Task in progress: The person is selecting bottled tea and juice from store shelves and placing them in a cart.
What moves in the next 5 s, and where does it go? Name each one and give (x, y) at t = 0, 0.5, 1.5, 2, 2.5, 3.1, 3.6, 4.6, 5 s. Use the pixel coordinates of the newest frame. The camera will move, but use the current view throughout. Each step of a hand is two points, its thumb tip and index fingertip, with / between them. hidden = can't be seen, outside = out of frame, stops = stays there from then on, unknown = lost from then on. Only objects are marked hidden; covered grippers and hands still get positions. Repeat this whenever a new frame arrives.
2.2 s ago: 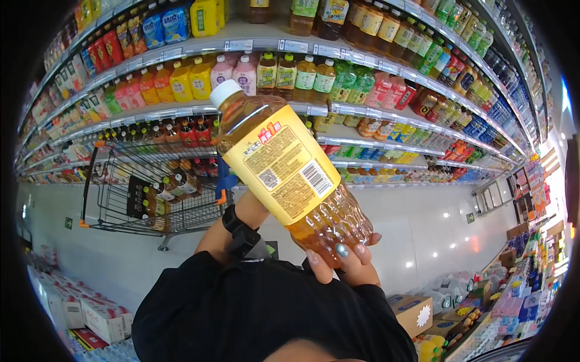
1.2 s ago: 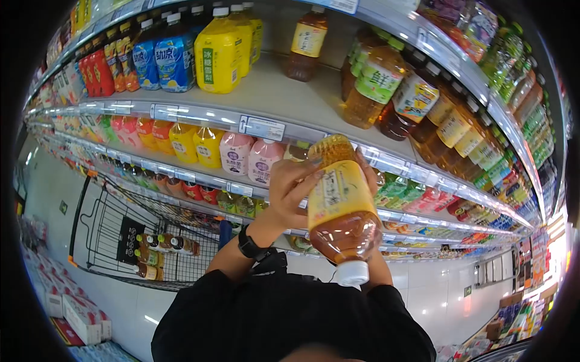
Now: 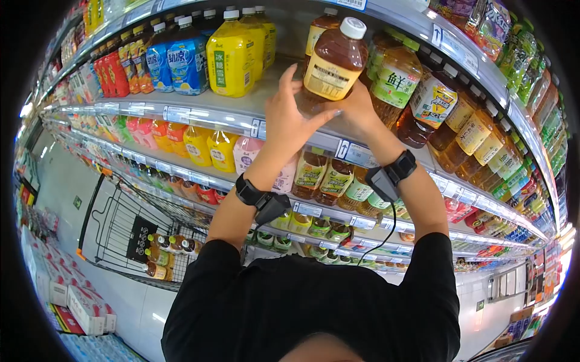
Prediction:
yellow-label jasmine tea bottle: (333, 68) (322, 64) (313, 55) stops
left hand: (335, 112)/(294, 67) (317, 100)/(299, 55) (311, 96)/(294, 75) (306, 90)/(297, 73) (307, 95)/(297, 71) (313, 98)/(299, 65) (315, 96)/(304, 68) (301, 113)/(297, 94) (269, 286)/(269, 279)
right hand: (322, 103)/(328, 75) (323, 100)/(314, 79) (298, 75)/(306, 67) (307, 73)/(314, 65) (304, 70)/(321, 65) (306, 68)/(321, 66) (310, 69)/(321, 65) (317, 102)/(326, 84) (283, 268)/(281, 260)

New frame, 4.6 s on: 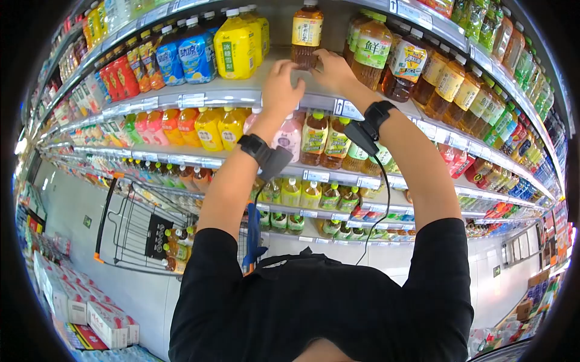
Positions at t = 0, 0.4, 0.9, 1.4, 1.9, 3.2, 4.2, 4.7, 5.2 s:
white-label iced black tea bottle: hidden hidden (211, 235) (211, 235) (211, 234) (157, 246) (172, 259) (211, 262) (254, 265)
left hand: (301, 80)/(295, 66) (291, 245)/(290, 237) (236, 320)/(235, 320) (171, 279)/(170, 273) (193, 253)/(194, 252) (148, 271)/(144, 243) (144, 328)/(142, 295) (185, 340)/(185, 304) (242, 351)/(253, 317)
right hand: (311, 71)/(317, 58) (302, 221)/(300, 212) (241, 310)/(242, 306) (179, 272)/(180, 269) (200, 234)/(201, 225) (125, 246)/(122, 235) (157, 335)/(166, 311) (197, 346)/(213, 324) (246, 352)/(271, 323)

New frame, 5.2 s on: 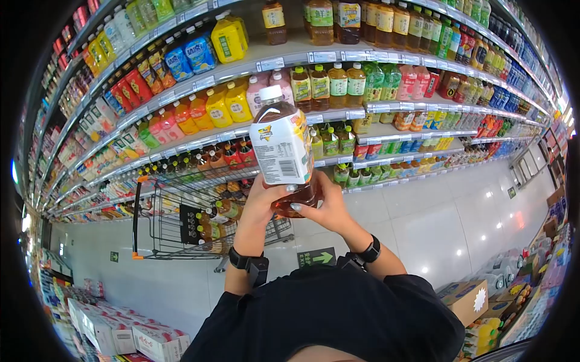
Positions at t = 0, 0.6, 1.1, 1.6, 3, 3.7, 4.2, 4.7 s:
white-label iced black tea bottle: (283, 152) (361, 141) (355, 117) (319, 84) (372, 27) (363, 21) stops
left hand: (290, 189)/(291, 163) (364, 178)/(360, 149) (336, 146)/(344, 112) (294, 85)/(287, 55) (331, 29)/(308, 14) stops
right hand: (294, 208)/(306, 179) (378, 188)/(367, 157) (345, 159)/(337, 124) (305, 80)/(306, 60) (355, 46)/(360, 40) (355, 41)/(361, 32) stops

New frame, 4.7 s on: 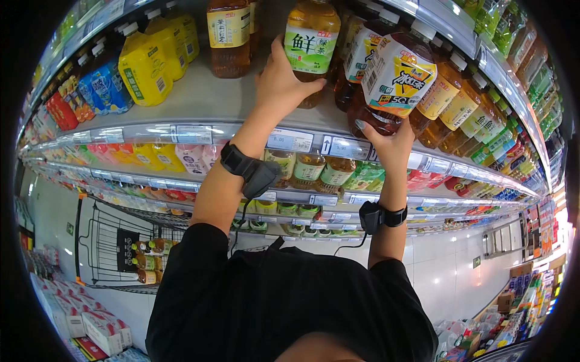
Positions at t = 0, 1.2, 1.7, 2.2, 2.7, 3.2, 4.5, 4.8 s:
white-label iced black tea bottle: (396, 83) (403, 85) (351, 100) (205, 69) (195, 55) (191, 55) (173, 57) (173, 57)
green-label green tea bottle: (310, 50) (280, 42) (280, 42) (280, 42) (280, 42) (280, 42) (279, 42) (272, 43)
left hand: (320, 82)/(281, 36) (385, 131)/(350, 64) (318, 154)/(275, 65) (182, 125)/(131, 77) (186, 100)/(154, 65) (194, 96)/(146, 69) (297, 68)/(252, 22) (291, 67)/(247, 25)
right hand: (359, 123)/(385, 105) (362, 126)/(388, 113) (306, 133)/(319, 124) (195, 106)/(213, 83) (192, 101)/(222, 69) (202, 102)/(217, 70) (309, 45)/(335, 35) (330, 22)/(304, 27)

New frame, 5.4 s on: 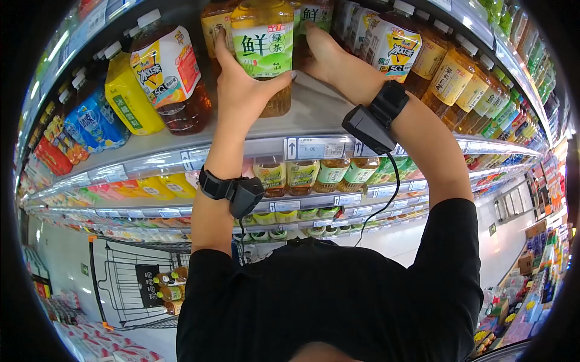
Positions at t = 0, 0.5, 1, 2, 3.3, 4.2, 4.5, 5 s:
second green-label green tea bottle: (314, 25) (310, 26) (297, 23) (296, 7) (295, 6) (293, 11) hidden hidden
left hand: (289, 73)/(224, 32) (287, 75)/(222, 35) (288, 76)/(225, 37) (287, 76)/(225, 37) (288, 76)/(229, 40) stops
right hand: (304, 28)/(286, 30) (317, 20)/(314, 20) (312, 17)/(310, 17) outside outside outside outside outside

